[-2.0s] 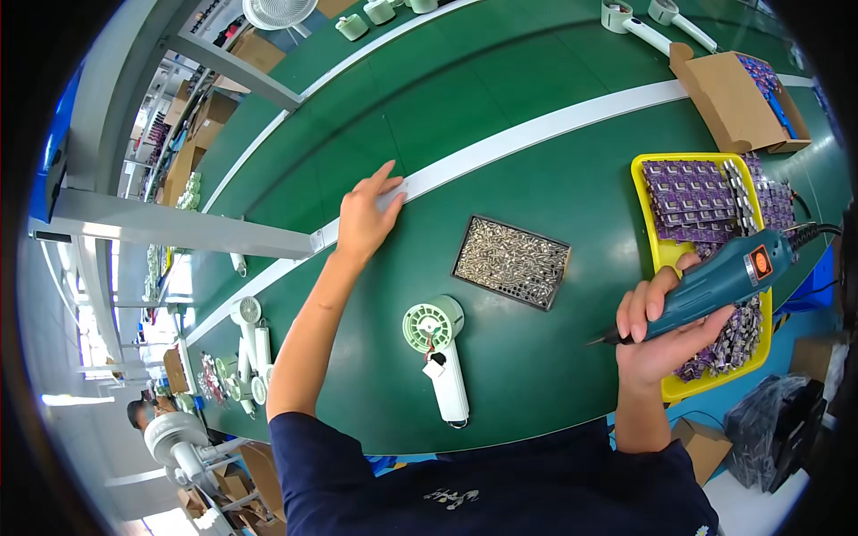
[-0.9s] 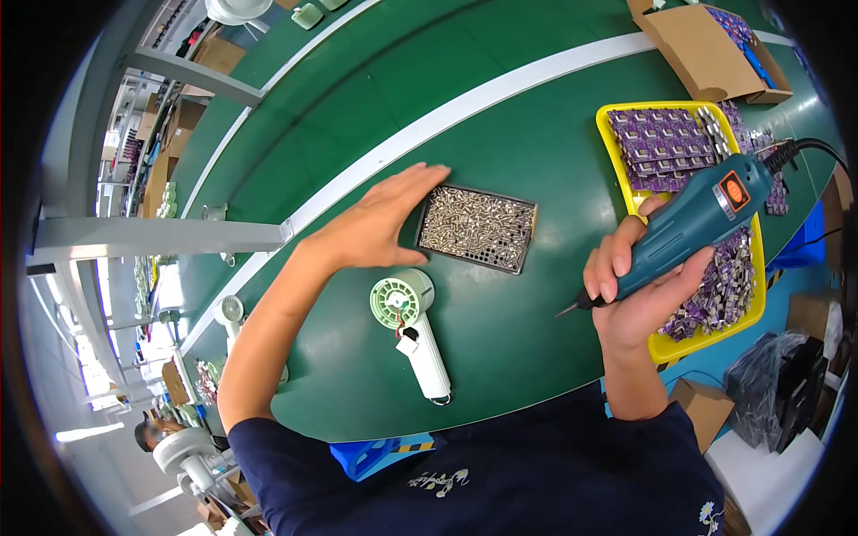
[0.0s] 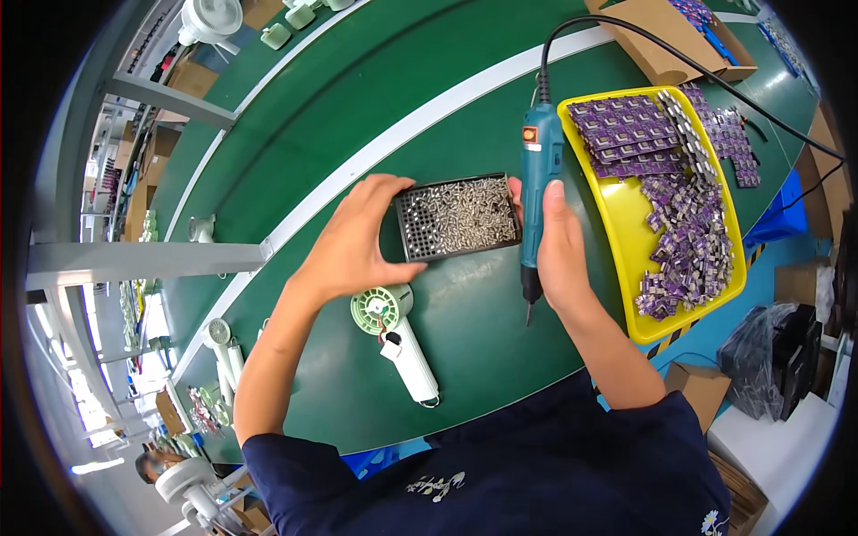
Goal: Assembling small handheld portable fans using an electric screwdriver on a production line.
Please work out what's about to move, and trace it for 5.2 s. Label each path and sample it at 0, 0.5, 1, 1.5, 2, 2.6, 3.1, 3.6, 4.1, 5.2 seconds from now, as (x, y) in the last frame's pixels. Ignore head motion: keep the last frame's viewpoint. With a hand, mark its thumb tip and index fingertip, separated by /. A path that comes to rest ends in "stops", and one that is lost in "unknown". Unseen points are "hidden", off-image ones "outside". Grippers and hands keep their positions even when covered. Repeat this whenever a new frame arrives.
teal electric screwdriver: (539, 194) (533, 182) (535, 213) (523, 186) (512, 192) (549, 176) (480, 252) (496, 262) (497, 259) (473, 266)
black tray of screws: (459, 217) (459, 211) (460, 234) (464, 226) (466, 234) (449, 239) stops
white and green handheld fan: (399, 342) (399, 342) (399, 342) (399, 342) (399, 342) (399, 342) (409, 345) (413, 344) (417, 346) (422, 344)
left hand: (416, 261)/(413, 183) (420, 261)/(408, 184) (429, 282)/(417, 202) (444, 280)/(423, 208) (457, 288)/(426, 230) (401, 355)/(371, 274) (395, 354)/(388, 289) (419, 354)/(391, 291) (422, 354)/(393, 294) (426, 347)/(394, 291)
right hand: (561, 183)/(513, 186) (549, 182)/(511, 189) (550, 207)/(513, 205) (534, 178)/(506, 178) (520, 202)/(498, 189) (590, 185)/(511, 167) (565, 330)/(433, 213) (563, 333)/(452, 217) (559, 329)/(467, 218) (547, 341)/(423, 223)

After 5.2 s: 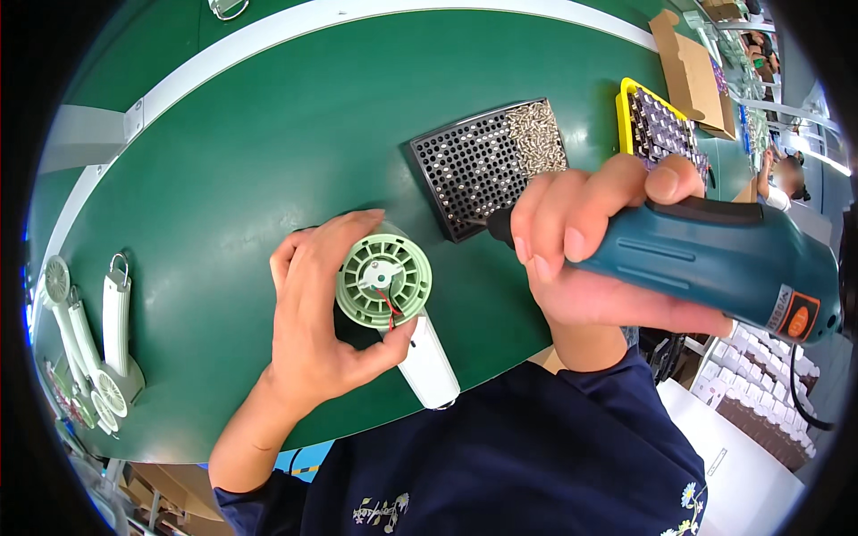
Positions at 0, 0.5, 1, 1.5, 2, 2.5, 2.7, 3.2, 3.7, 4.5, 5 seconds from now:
teal electric screwdriver: (684, 257) (680, 326) (746, 323) (722, 294) (716, 284) (733, 382) (720, 394) (696, 417) (698, 429) (714, 390) (677, 299)
left hand: (395, 316)/(373, 225) (397, 312)/(376, 222) (406, 307)/(378, 220) (414, 306)/(380, 219) (409, 308)/(374, 223) (385, 241)/(392, 216) (390, 250)/(391, 223) (393, 269)/(394, 232) (376, 291)/(390, 230) (382, 287)/(386, 228) (396, 297)/(398, 217)
right hand: (726, 351)/(674, 174) (630, 350)/(608, 234) (783, 406)/(826, 241) unknown

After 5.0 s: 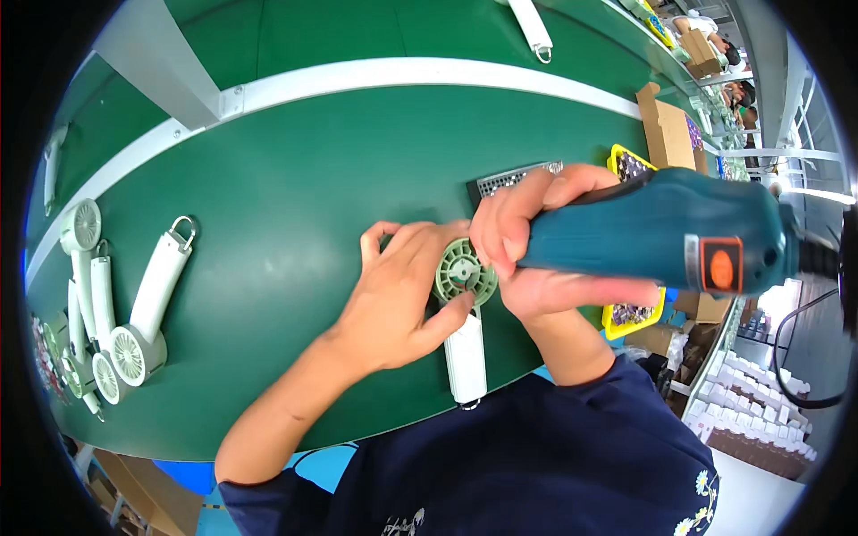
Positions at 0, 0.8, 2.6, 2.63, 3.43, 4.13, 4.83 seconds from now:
teal electric screwdriver: (637, 234) (667, 231) (646, 302) (644, 301) (643, 274) (654, 360) (651, 350)
left hand: (454, 298)/(464, 237) (435, 307)/(460, 247) (443, 301)/(465, 241) (443, 301)/(465, 241) (445, 305)/(467, 246) (457, 323)/(445, 309) (458, 319)/(446, 302)
right hand: (668, 344)/(549, 192) (695, 292)/(654, 182) (707, 356)/(670, 242) (706, 357)/(666, 240) (700, 318)/(635, 215) (691, 402)/(668, 319) (687, 396)/(629, 302)

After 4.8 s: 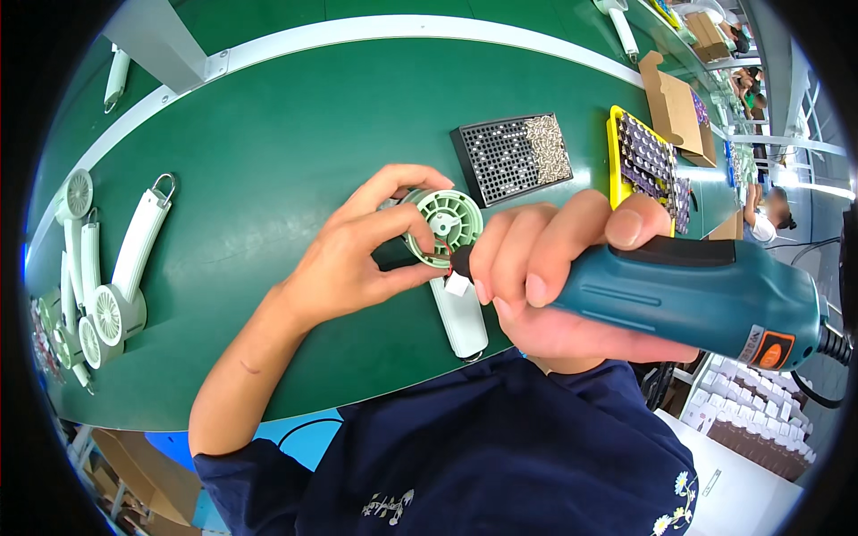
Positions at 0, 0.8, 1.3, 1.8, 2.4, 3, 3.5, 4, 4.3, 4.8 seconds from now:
teal electric screwdriver: (657, 295) (578, 357) (705, 253) (679, 235) (680, 188) (669, 193) (686, 227) (657, 219) (651, 216) (543, 223)
white and green handheld fan: (450, 271) (463, 268) (416, 169) outside stops
white and green handheld fan: (133, 264) (133, 264) (133, 264) (133, 264) (133, 264) (375, 247) (379, 248) (375, 248) (377, 253) (335, 257)
left hand: (437, 269)/(421, 248) (441, 267)/(461, 187) (403, 154)/(421, 71) outside (177, 260)/(171, 200) (415, 263)/(421, 196) (409, 258)/(404, 225) (412, 258)/(402, 227) (400, 252)/(397, 234) (413, 251)/(406, 219)
right hand: (702, 362)/(625, 222) (582, 411)/(456, 297) (709, 285)/(690, 188) (698, 270)/(669, 189) (707, 260)/(657, 138) (693, 275)/(625, 143) (744, 302)/(705, 161) (706, 302)/(625, 154) (707, 296)/(620, 156) (505, 229)/(462, 168)

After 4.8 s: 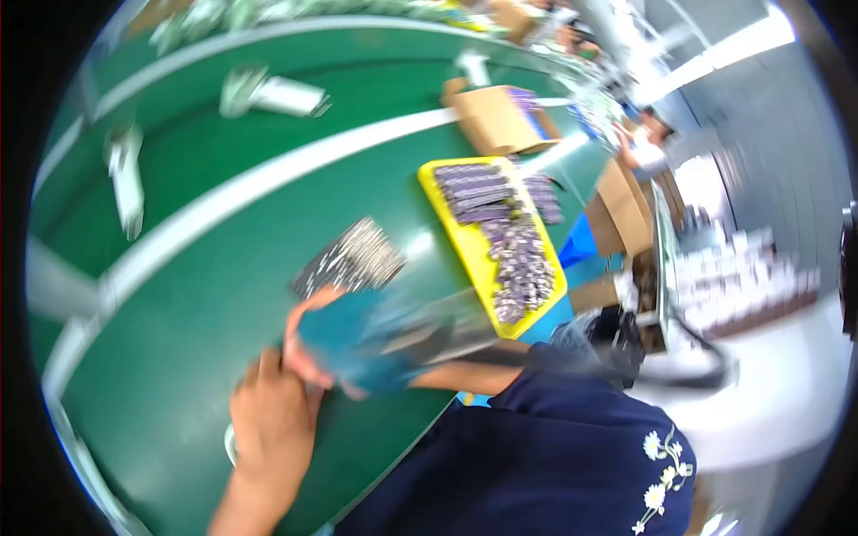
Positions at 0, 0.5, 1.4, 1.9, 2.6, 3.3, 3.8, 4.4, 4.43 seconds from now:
teal electric screwdriver: (369, 342) (536, 251) (432, 240) (417, 263) (397, 306) (391, 293) (397, 273) (389, 311) (379, 303)
white and green handheld fan: (261, 422) (248, 370) (286, 378) (292, 378) (303, 373) stops
left hand: (312, 392)/(293, 373) (279, 397)/(249, 359) (359, 432)/(318, 391) (361, 435)/(310, 397) (297, 366)/(248, 316) (292, 368)/(253, 336) (304, 377)/(293, 370) (303, 364)/(246, 310) (302, 363)/(247, 311)
right hand: (331, 371)/(295, 330) (537, 298)/(417, 266) (501, 291)/(370, 218) (494, 333)/(337, 270) (569, 356)/(332, 219) (545, 326)/(313, 228) (525, 260)/(358, 211) (518, 363)/(298, 286) (507, 362)/(293, 284)

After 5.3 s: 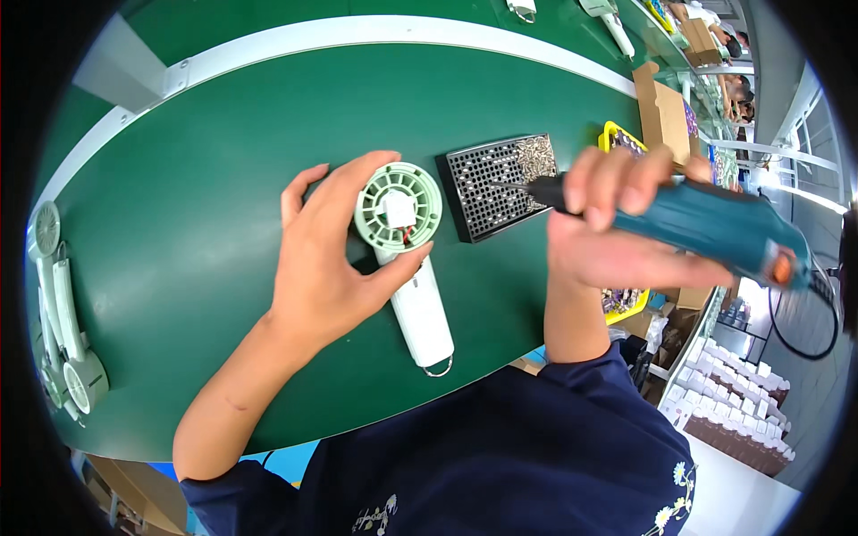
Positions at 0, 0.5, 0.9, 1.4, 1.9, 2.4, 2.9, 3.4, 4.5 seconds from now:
teal electric screwdriver: (690, 224) (663, 204) (660, 201) (651, 209) (649, 213) (708, 218) (647, 141) (638, 133) (590, 129)
left hand: (407, 248)/(392, 164) (398, 248)/(388, 162) (400, 247)/(388, 162) (402, 249)/(389, 164) (409, 249)/(393, 161) (411, 250)/(389, 160) (419, 249)/(393, 164) stops
right hand: (729, 292)/(702, 156) (691, 288)/(657, 145) (693, 281)/(652, 136) (672, 298)/(637, 131) (666, 280)/(638, 138) (763, 301)/(765, 120) (730, 252)/(655, 11) (701, 276)/(599, 3) (787, 333)/outside

